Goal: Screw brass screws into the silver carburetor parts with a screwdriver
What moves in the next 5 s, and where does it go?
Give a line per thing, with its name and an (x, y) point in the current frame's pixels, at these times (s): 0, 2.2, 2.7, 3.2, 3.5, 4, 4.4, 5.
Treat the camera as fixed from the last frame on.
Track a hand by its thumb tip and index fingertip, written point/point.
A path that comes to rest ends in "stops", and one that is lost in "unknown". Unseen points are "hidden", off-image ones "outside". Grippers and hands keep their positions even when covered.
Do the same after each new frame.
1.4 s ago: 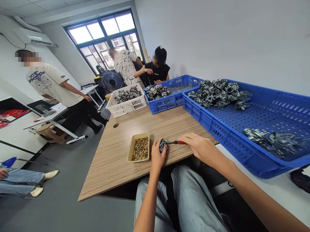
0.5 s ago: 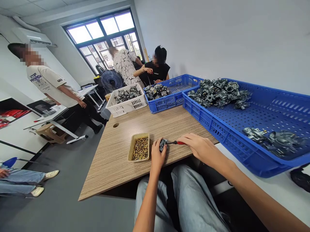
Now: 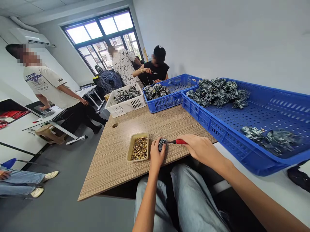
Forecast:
red-handled screwdriver: (177, 142) (177, 142) (177, 141) (176, 141) (176, 141) (177, 141) (179, 139) (183, 137)
right hand: (185, 143)/(179, 142) (184, 143)/(177, 141) (184, 142)/(177, 140) (183, 143)/(177, 140) (184, 143)/(177, 140) (183, 143)/(178, 141) (182, 141)/(184, 141) (184, 131)/(187, 139)

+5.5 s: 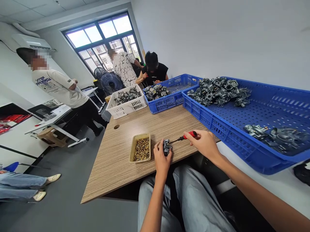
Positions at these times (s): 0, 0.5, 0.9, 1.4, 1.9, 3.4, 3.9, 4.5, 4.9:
left hand: (169, 149)/(163, 139) (168, 149)/(163, 139) (168, 149)/(163, 139) (168, 149)/(163, 139) (168, 149)/(163, 139) (168, 148)/(157, 139) (162, 144)/(159, 142) (165, 145)/(162, 146) (169, 146)/(160, 145)
right hand: (184, 133)/(188, 140) (184, 134)/(189, 142) (184, 135)/(189, 140) (184, 135)/(194, 143) (184, 135)/(195, 143) (187, 134)/(193, 138) (188, 134)/(189, 134) stops

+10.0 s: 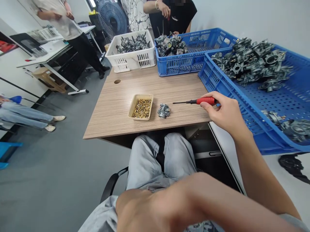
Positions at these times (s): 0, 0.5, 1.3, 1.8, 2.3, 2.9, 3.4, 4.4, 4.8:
right hand: (202, 103)/(201, 99) (202, 103)/(200, 100) (199, 99)/(199, 110) (202, 96)/(199, 109) (200, 96)/(198, 109) (198, 100)/(198, 109) (198, 100)/(198, 105) (198, 105)/(195, 103) (196, 103)/(197, 107)

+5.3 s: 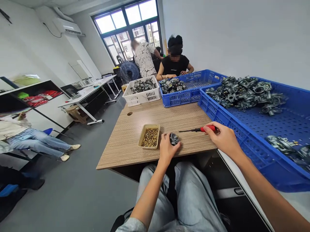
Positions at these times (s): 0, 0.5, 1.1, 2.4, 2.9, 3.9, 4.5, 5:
red-handled screwdriver: (200, 130) (200, 130) (200, 131) (195, 131) stops
left hand: (179, 142)/(172, 133) (176, 133)/(172, 135) (174, 133)/(171, 132) stops
right hand: (204, 128)/(204, 129) (204, 128)/(203, 129) (204, 127)/(204, 131) (199, 131)/(198, 130) (198, 133)/(194, 130) (199, 134)/(193, 132) (198, 135)/(195, 134) (198, 133)/(198, 134)

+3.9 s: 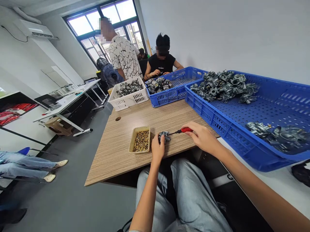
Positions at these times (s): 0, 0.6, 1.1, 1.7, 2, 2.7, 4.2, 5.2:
left hand: (163, 136)/(163, 135) (163, 135)/(163, 135) (162, 136)/(162, 135) (162, 135)/(160, 132) (162, 136)/(160, 132) (161, 136)/(160, 132) (168, 138)/(160, 135) (168, 140)/(161, 130)

